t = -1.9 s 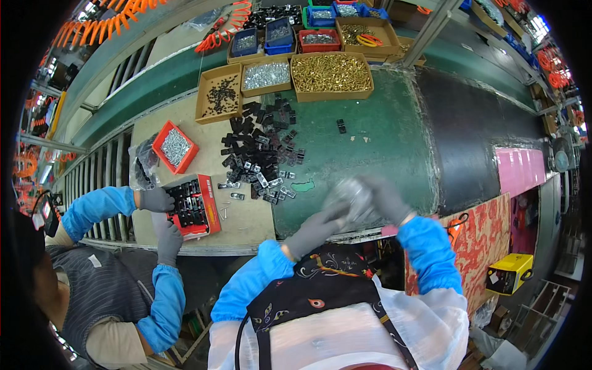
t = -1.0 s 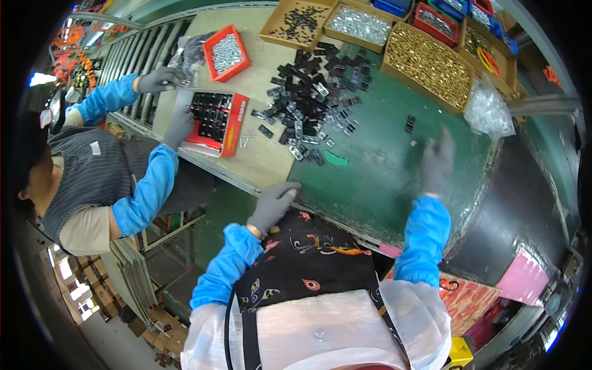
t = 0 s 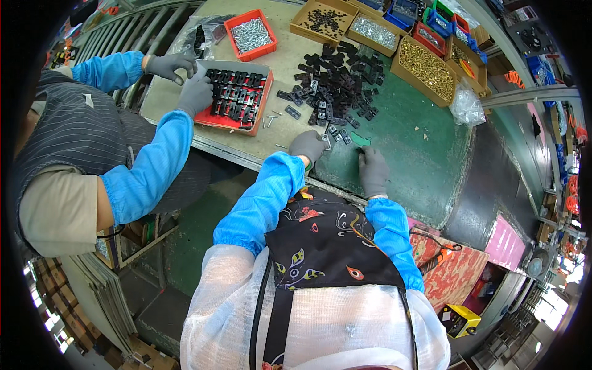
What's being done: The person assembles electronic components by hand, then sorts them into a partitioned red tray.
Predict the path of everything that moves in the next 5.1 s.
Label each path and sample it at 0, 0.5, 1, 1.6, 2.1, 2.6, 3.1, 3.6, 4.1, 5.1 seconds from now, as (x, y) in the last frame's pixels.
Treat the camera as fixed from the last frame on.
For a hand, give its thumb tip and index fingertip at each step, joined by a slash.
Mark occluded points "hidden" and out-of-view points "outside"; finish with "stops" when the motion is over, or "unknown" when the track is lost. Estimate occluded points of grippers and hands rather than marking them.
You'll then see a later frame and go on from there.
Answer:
black rectangular component: (361, 152) hidden hidden hidden hidden (342, 165) stops
left hand: (327, 143)/(317, 144) (327, 136)/(328, 128) (328, 139)/(336, 133) (326, 136)/(335, 132) (327, 147)/(333, 145) (336, 144)/(342, 134) (334, 143)/(338, 135) (331, 167)/(334, 156) (327, 139)/(332, 130) (364, 130)/(360, 123)
right hand: (362, 156)/(365, 150) (346, 142)/(352, 133) (370, 157)/(372, 151) (362, 159)/(366, 150) (358, 165)/(360, 158) (359, 143)/(366, 128) (367, 140)/(367, 135) (353, 157)/(350, 151) (339, 167)/(339, 159) (374, 134)/(376, 120)

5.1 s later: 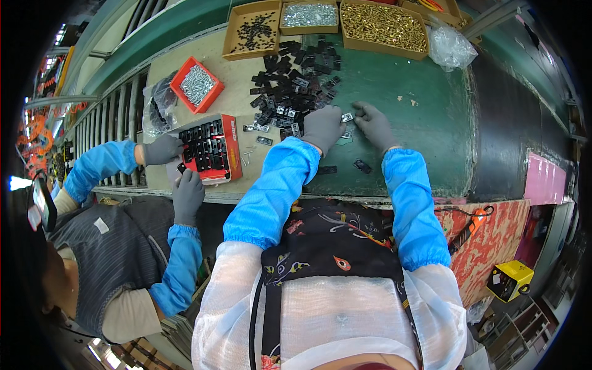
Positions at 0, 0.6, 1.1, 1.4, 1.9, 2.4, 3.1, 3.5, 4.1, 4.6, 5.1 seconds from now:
black rectangular component: hidden hidden hidden hidden (369, 114) (380, 141) (380, 141) (377, 139) (380, 148) stops
black rectangular component: hidden hidden hidden hidden (335, 82) (335, 82) (346, 96) (355, 99) (362, 111) (368, 122) (368, 122)
left hand: (344, 124)/(337, 117) (326, 120)/(320, 112) (325, 120)/(321, 115) (318, 126)/(317, 121) (317, 107)/(322, 102) (318, 107)/(322, 104) (342, 102)/(340, 95) (350, 102)/(350, 98) (371, 124)/(374, 116) (265, 163)/(251, 149) (264, 165)/(261, 163)
right hand: (357, 121)/(355, 105) (346, 144)/(347, 136) (351, 106)/(348, 101) (337, 99)/(328, 97) (376, 124)/(372, 116) (357, 100)/(354, 86) (359, 95)/(354, 90) (375, 149)/(384, 141) (383, 155)/(386, 147) (358, 152)/(364, 133) (258, 149)/(251, 145)

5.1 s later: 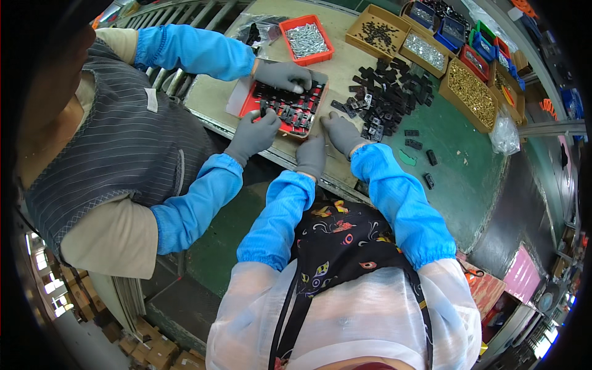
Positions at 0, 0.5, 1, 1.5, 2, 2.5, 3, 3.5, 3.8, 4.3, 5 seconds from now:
silver screw: hidden hidden (376, 172) (356, 185) (422, 198) (415, 194) hidden hidden hidden hidden hidden
left hand: (321, 146)/(319, 143) (327, 160)/(329, 157) (344, 160)/(343, 157) (355, 193)/(369, 186) (374, 183)/(384, 180) (378, 184)/(384, 183) (407, 183)/(411, 177) (400, 183)/(402, 180) (400, 184)/(402, 180) (400, 185)/(404, 181) (405, 183)/(407, 180)
right hand: (330, 128)/(325, 121) (335, 130)/(332, 124) (372, 177)/(373, 168) (361, 188)/(360, 178) (419, 201)/(422, 192) (415, 196)/(418, 191) (411, 195)/(414, 190) (409, 195)/(410, 191) (412, 194)/(413, 191) stops

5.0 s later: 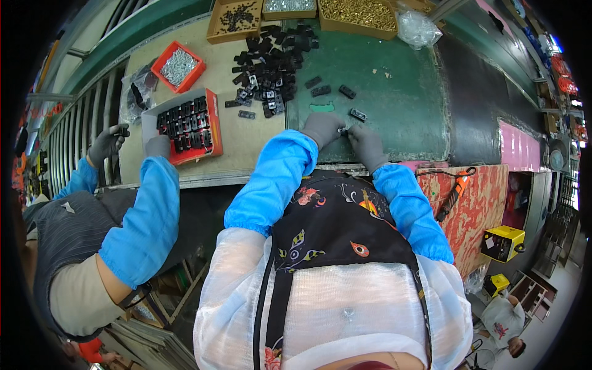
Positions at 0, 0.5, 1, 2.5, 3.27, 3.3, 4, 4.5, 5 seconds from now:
black rectangular component: (343, 130) (347, 134) hidden hidden (336, 139) (337, 137) (331, 124) (333, 124) (335, 132)
left hand: (339, 133)/(340, 129) (337, 133)/(339, 130) (336, 135)/(337, 130) (336, 141)/(339, 137) (337, 140)/(340, 130) (338, 139)/(341, 127) (325, 117)/(332, 114) (336, 121)/(335, 130) (334, 138)/(337, 126)
right hand: (349, 136)/(351, 134) (355, 143)/(357, 137) (351, 139)/(351, 139) (350, 144)/(349, 144) (346, 142)/(345, 142) (346, 143)/(347, 143) (339, 127)/(339, 117) (342, 125)/(341, 117) (344, 134)/(344, 130)

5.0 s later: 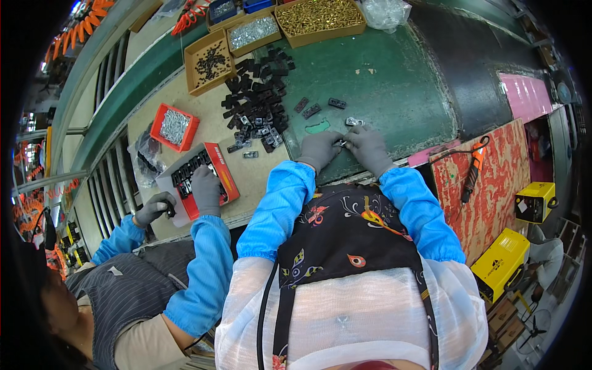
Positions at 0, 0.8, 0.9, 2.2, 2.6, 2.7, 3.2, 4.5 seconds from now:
black rectangular component: (340, 142) hidden hidden (313, 168) hidden hidden hidden hidden
left hand: (340, 151)/(340, 137) (330, 150)/(330, 138) (330, 149)/(330, 136) (315, 163)/(317, 148) (303, 168)/(299, 155) (311, 171)/(303, 156) (319, 165)/(315, 153) (321, 164)/(317, 152)
right hand: (349, 144)/(348, 139) (332, 148)/(333, 142) (332, 146)/(333, 140) (321, 165)/(317, 157) (334, 154)/(332, 147) (335, 153)/(333, 147) (335, 153)/(333, 148) (329, 157)/(329, 151)

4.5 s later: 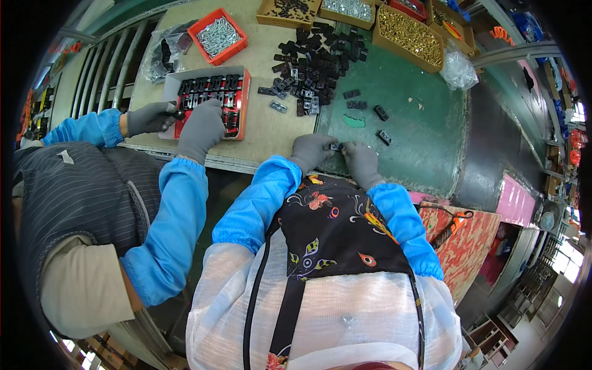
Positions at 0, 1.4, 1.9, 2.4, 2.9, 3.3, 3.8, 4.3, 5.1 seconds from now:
black rectangular component: (335, 146) (338, 149) (330, 145) (332, 145) (346, 147) (357, 149) (373, 152) stops
left hand: (333, 154)/(335, 141) (324, 143)/(323, 134) (331, 154)/(333, 139) (334, 153)/(332, 143) (322, 155)/(321, 145) (324, 131)/(332, 126) (368, 144)/(368, 128) (367, 139)/(376, 132) (370, 139)/(375, 135)
right hand: (344, 152)/(346, 146) (349, 140)/(347, 133) (340, 146)/(337, 138) (338, 147)/(337, 139) (330, 148)/(328, 142) (348, 146)/(350, 136) (389, 153)/(393, 148) (392, 149)/(394, 146) (387, 146)/(386, 144)

